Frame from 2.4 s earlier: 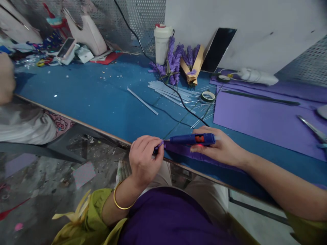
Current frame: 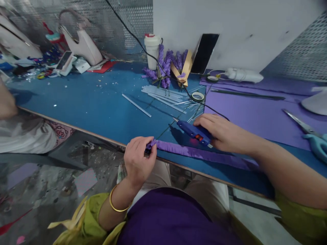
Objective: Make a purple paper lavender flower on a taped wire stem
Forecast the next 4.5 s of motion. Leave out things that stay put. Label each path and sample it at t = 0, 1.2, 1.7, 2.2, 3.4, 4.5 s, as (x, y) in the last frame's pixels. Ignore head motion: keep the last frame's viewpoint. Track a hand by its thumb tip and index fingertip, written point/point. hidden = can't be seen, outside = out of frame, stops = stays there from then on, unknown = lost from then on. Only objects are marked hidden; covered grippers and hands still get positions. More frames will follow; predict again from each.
blue hot glue gun: (194, 132) (185, 121) (188, 122) stops
purple paper strip flower on wire stem: (153, 144) (19, 184) (188, 186) (230, 197) (212, 176) (209, 170)
left hand: (153, 145)/(154, 139) (18, 166)/(8, 162) (200, 187)/(194, 177) (235, 197)/(236, 195) (225, 182)/(210, 176) (218, 175)/(205, 181)
right hand: (212, 137)/(196, 131) (196, 127)/(186, 119) (238, 167)/(217, 160) (254, 221)/(242, 208) (228, 189)/(223, 185) (222, 179)/(219, 179)

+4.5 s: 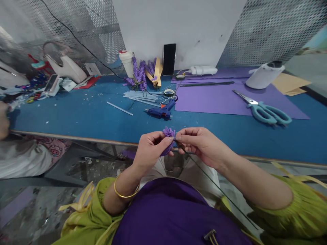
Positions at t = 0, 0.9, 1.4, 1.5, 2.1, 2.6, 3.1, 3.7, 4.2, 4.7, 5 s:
purple paper strip flower on wire stem: (169, 137) (167, 136) (171, 139) (169, 138) (167, 143) (165, 142) (164, 143) (162, 138) (165, 137) (167, 136) (168, 135)
left hand: (174, 138)/(170, 146) (174, 136)/(169, 142) (176, 138)/(176, 141) (176, 137)/(176, 141) (176, 141)/(174, 144) (173, 138)/(173, 141) (173, 138)/(172, 141) (168, 139)/(168, 138) (169, 137)/(167, 137) stops
right hand: (174, 138)/(177, 142) (172, 133)/(172, 135) (171, 133)/(168, 132) (170, 133)/(167, 133) (166, 136)/(168, 136) (161, 136)/(169, 133) (162, 133)/(168, 135) (165, 125)/(168, 125) (169, 140)/(173, 140) stops

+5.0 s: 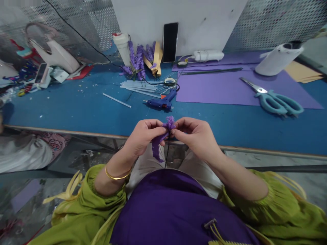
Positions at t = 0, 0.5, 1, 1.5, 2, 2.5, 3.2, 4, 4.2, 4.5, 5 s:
right hand: (170, 131)/(173, 132) (174, 130)/(172, 133) (171, 127)/(171, 128) (169, 129)/(171, 132) (172, 129)/(174, 131) (174, 130)/(173, 135) (167, 130)/(170, 132) (175, 126)/(175, 128) (177, 127)/(175, 130) (175, 128)/(172, 131) (175, 133)/(169, 135)

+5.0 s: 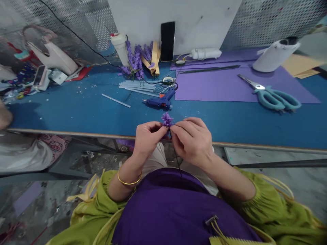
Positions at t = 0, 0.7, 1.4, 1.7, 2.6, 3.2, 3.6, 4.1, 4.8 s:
left hand: (169, 128)/(167, 131) (175, 129)/(173, 129) (177, 128)/(173, 130) (173, 126)/(171, 128) (172, 126)/(170, 128) (168, 126)/(169, 131) (172, 128)/(171, 131) (171, 126)/(169, 132) (169, 130)/(171, 133)
right hand: (174, 131)/(169, 134) (171, 126)/(174, 125) (171, 122)/(173, 123) (169, 121)/(174, 121) (166, 121)/(165, 119) (166, 120)/(172, 121) (163, 120)/(172, 121) (165, 117)/(171, 123) (166, 122)/(170, 125)

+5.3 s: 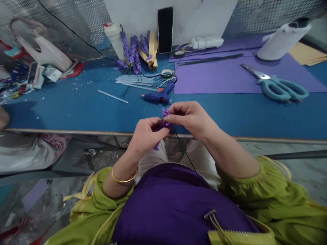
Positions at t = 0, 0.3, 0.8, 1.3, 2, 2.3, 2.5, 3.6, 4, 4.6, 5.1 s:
purple paper strip flower on wire stem: (166, 118) (163, 117) (162, 116) (165, 118) (161, 118) (159, 119) (157, 118) (144, 110) (135, 106) (138, 106) (138, 106)
left hand: (169, 130)/(170, 131) (170, 127)/(170, 129) (168, 126)/(168, 129) (168, 124)/(171, 127) (173, 125)/(171, 125) (168, 123)/(164, 127) (166, 123)/(162, 126) (153, 112)/(152, 113) (141, 106)/(141, 104) (147, 112)/(149, 112) (146, 110)/(147, 111)
right hand: (164, 118)/(170, 121) (163, 118)/(169, 120) (162, 118)/(166, 118) (164, 115)/(167, 117) (163, 115)/(163, 117) (179, 107)/(176, 109) (173, 117)/(173, 119) (167, 129)/(166, 127) (166, 103)/(163, 105) (155, 104)/(158, 109) (146, 110)/(154, 118)

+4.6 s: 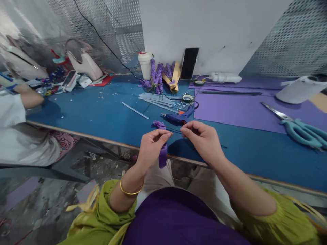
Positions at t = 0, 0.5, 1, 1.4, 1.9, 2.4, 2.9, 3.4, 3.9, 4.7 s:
purple paper strip flower on wire stem: (160, 127) (160, 127) (160, 127) (160, 127) (160, 127) (160, 127) (160, 127) (161, 130) (171, 131) (149, 136)
left hand: (171, 134)/(172, 135) (170, 132)/(169, 133) (172, 132)/(171, 138) (174, 132)/(173, 140) (171, 134)/(172, 136) (162, 129)/(160, 143) (150, 129)/(157, 139) (162, 126)/(163, 125) (167, 125)/(166, 126) (148, 134)/(146, 135)
right hand: (180, 129)/(180, 132) (170, 132)/(176, 141) (173, 133)/(173, 133) (178, 131)/(179, 140) (174, 133)/(178, 144) (181, 131)/(185, 149) (176, 152)/(177, 146) (162, 152)/(169, 146) (169, 162)/(170, 157) (224, 136)/(229, 138)

